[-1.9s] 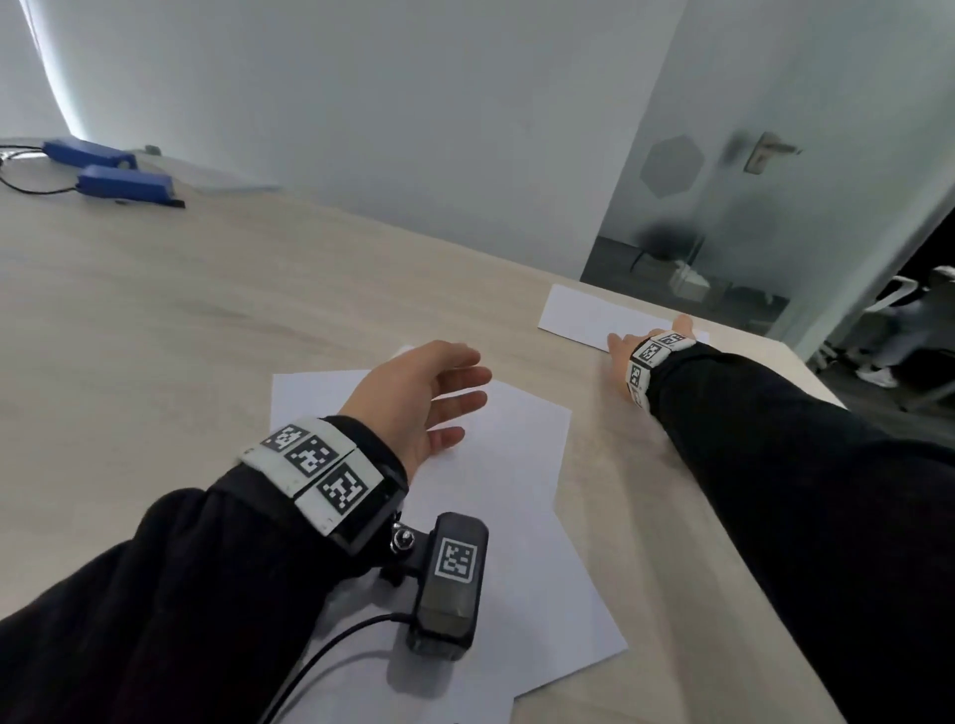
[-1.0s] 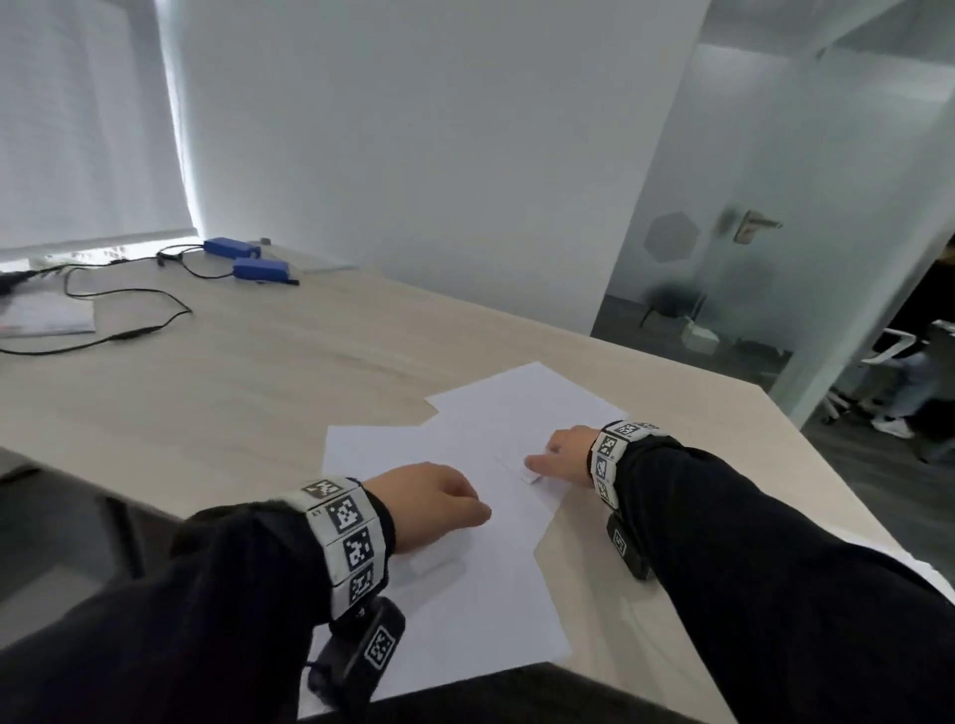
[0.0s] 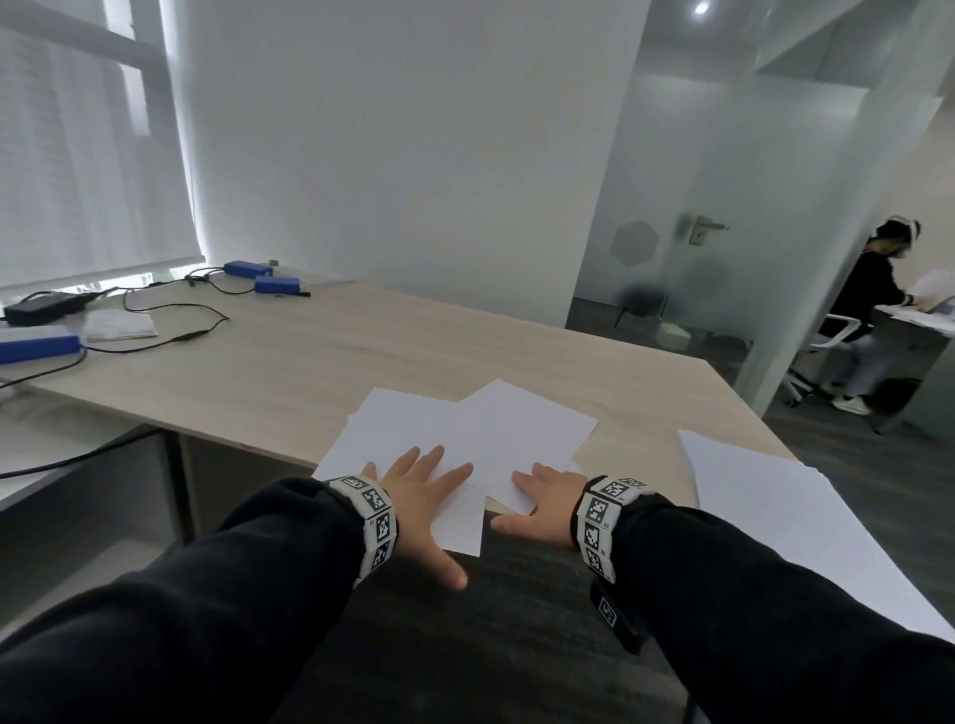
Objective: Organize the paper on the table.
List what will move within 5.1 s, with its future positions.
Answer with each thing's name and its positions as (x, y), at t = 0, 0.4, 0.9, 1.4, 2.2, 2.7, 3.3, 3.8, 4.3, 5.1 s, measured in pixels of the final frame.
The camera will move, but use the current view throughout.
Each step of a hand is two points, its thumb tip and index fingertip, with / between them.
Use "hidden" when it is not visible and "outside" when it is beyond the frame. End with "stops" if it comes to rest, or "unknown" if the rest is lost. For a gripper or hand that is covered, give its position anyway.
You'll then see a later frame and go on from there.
bunch of loose white paper sheets: (410, 460) (403, 455) (442, 448) (484, 451) (482, 449) (497, 479) (507, 428) (562, 377) (572, 387) (763, 522)
left hand: (462, 584)/(468, 461) (402, 515)/(438, 474) (419, 500)/(439, 500) (421, 457)/(440, 458) (470, 493)/(452, 504) (450, 477)/(416, 442) (440, 420)/(432, 384) (503, 397)/(489, 383) (495, 431)/(508, 440) (730, 532)/(713, 517)
right hand: (492, 519)/(517, 471) (521, 526)/(519, 483) (509, 512)/(511, 508) (550, 487)/(541, 551) (557, 460)/(517, 503) (540, 518)/(540, 508) (561, 463)/(562, 456) (599, 414)/(599, 413) (610, 474)/(610, 459) (871, 579)/(870, 551)

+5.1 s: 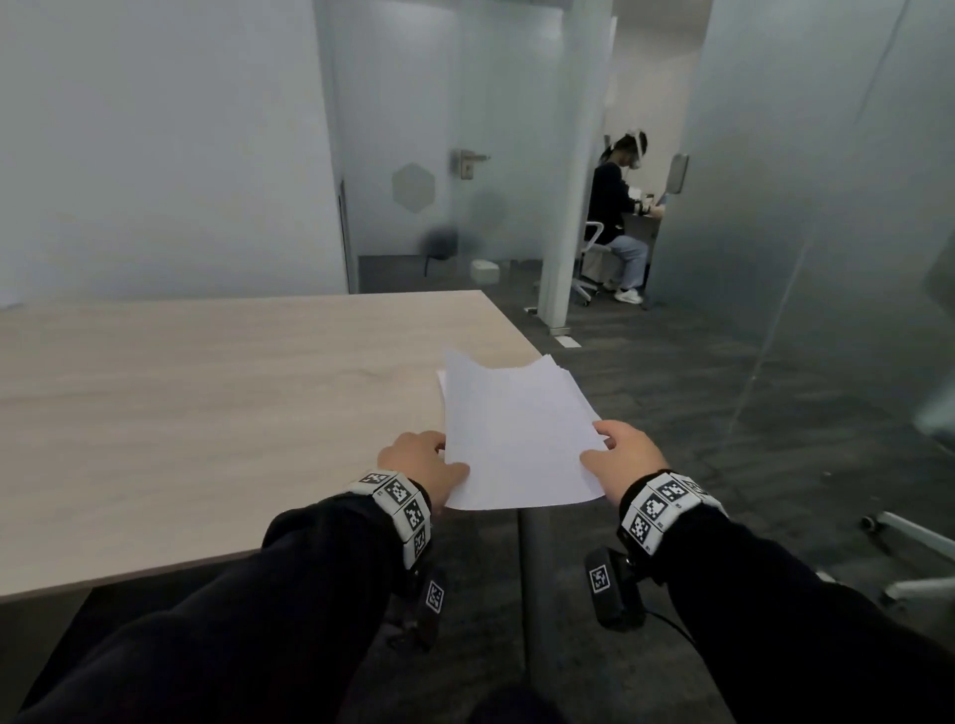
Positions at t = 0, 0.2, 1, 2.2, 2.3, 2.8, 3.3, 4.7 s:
thick stack of white paper: (528, 437) (528, 437) (558, 440) (468, 411) (434, 403) (324, 326) (317, 343) (318, 346)
left hand: (466, 464)/(459, 453) (485, 462)/(462, 454) (515, 473)/(493, 454) (396, 451)/(351, 428) (375, 440)/(333, 441) (251, 416)/(250, 394) (255, 375)/(225, 344) (169, 177)/(203, 225)
right hand: (586, 454)/(587, 429) (603, 451)/(611, 432) (643, 480)/(648, 476) (548, 464)/(539, 424) (506, 461)/(507, 419) (409, 418)/(408, 374) (388, 371)/(398, 353) (409, 188)/(403, 242)

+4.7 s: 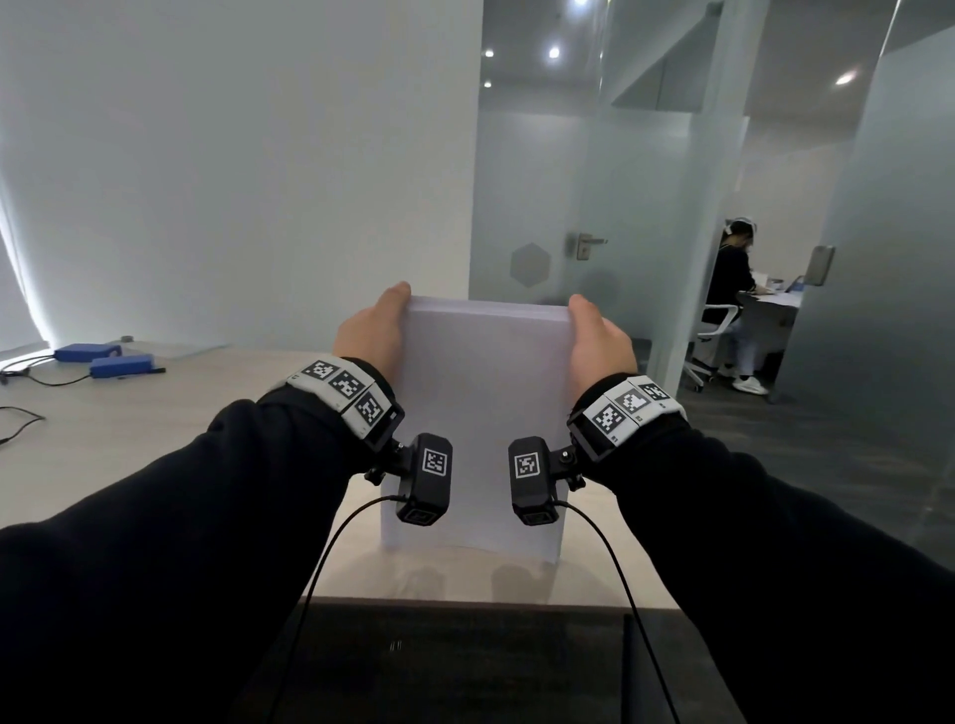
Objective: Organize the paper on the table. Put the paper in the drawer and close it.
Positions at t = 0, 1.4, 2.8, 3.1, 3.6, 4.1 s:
thick stack of white paper: (480, 422) (488, 402) (486, 430) (468, 442) (200, 548) outside
left hand: (396, 280)/(407, 314) (443, 427)/(429, 423) (448, 516)/(430, 481) (428, 523)/(413, 517) (160, 673)/(139, 658) outside
right hand: (578, 295)/(563, 339) (519, 431)/(525, 437) (516, 491)/(521, 492) (498, 494)/(508, 502) (266, 576)/(283, 578) outside

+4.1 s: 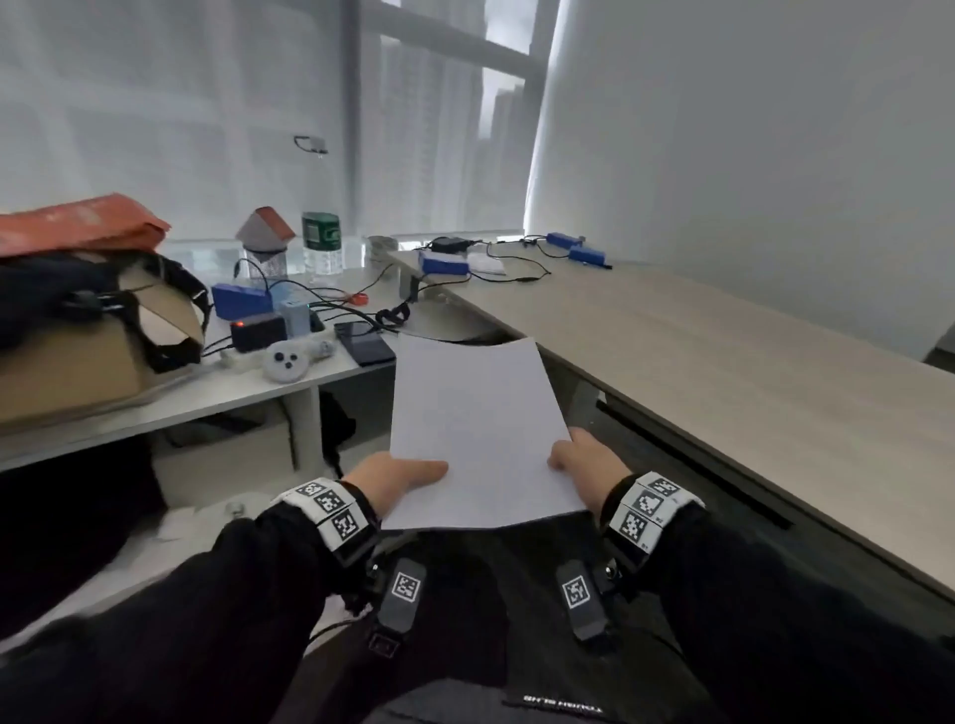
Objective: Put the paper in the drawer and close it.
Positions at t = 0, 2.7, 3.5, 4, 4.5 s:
thick stack of white paper: (477, 433) (216, 493) (216, 493) (216, 493) hidden
white cabinet drawer: hidden (200, 667) (205, 637) (193, 603) (176, 588)
left hand: (444, 474)/(443, 470) (233, 643)/(220, 659) (300, 663)/(313, 648) (276, 593)/(285, 549) (257, 553)/(265, 529)
right hand: (550, 457)/(548, 454) (313, 565)/(317, 578) (318, 539)/(314, 549) (320, 538)/(315, 548) (328, 545)/(326, 554)

